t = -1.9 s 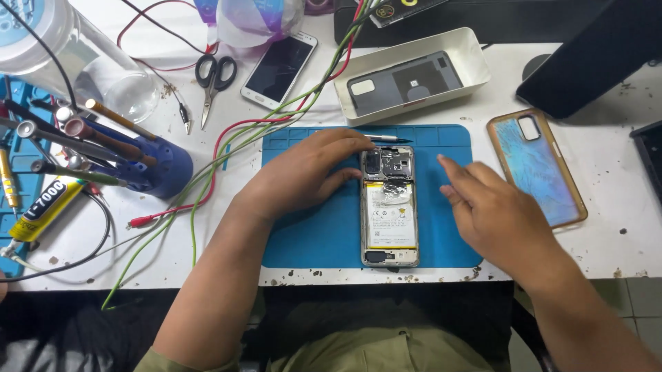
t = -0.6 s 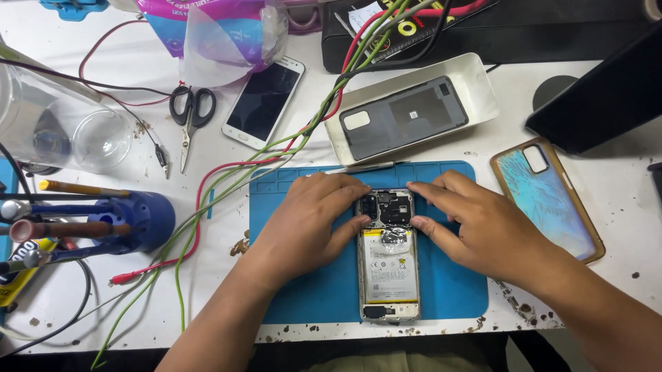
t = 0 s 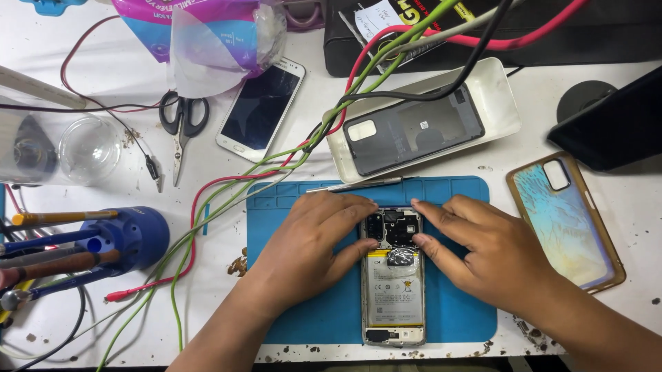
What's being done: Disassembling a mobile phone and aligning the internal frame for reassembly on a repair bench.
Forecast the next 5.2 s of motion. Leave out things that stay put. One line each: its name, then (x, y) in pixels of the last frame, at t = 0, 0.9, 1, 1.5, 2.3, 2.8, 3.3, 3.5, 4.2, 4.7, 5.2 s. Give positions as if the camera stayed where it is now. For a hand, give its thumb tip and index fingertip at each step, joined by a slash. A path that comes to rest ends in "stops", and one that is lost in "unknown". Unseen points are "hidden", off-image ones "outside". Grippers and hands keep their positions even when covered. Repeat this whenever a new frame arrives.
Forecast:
left hand: (376, 245)/(377, 210) (378, 245)/(376, 210) (377, 244)/(377, 211) (377, 244)/(376, 211) (384, 360)/(380, 339) (380, 362)/(380, 352) (381, 369)/(375, 356) (383, 365)/(376, 335) (365, 325)/(367, 219) stops
right hand: (422, 241)/(416, 200) (423, 239)/(414, 202) (422, 239)/(412, 201) (422, 238)/(406, 207) (429, 361)/(421, 339) (432, 366)/(424, 349) (431, 366)/(423, 346) (432, 366)/(425, 344) (421, 245)/(409, 218) stops

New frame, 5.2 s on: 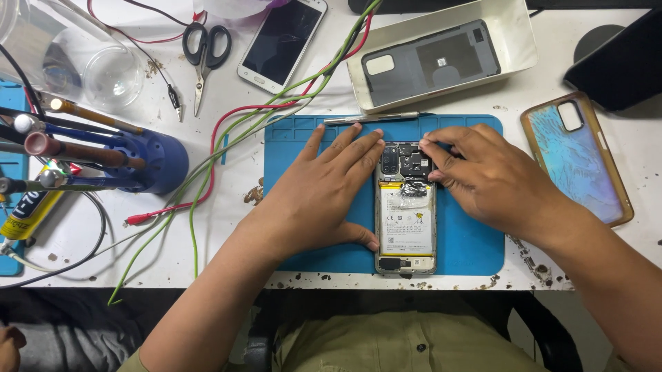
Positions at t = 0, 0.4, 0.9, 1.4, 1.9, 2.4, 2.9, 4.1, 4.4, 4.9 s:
left hand: (376, 249)/(383, 145) (378, 250)/(382, 170) (398, 239)/(383, 179) (401, 247)/(383, 181) (390, 219)/(386, 168) (372, 193)/(384, 168) (361, 184)/(381, 158) (381, 254)/(379, 183) (381, 256)/(378, 182) (377, 253)/(377, 176)
right hand: (437, 173)/(422, 151) (444, 177)/(433, 145) (445, 178)/(435, 152) (462, 201)/(443, 175) (452, 233)/(443, 208) (451, 240)/(439, 212) (454, 184)/(443, 144) (430, 265)/(442, 196) (434, 268)/(441, 198) (427, 276)/(437, 203)

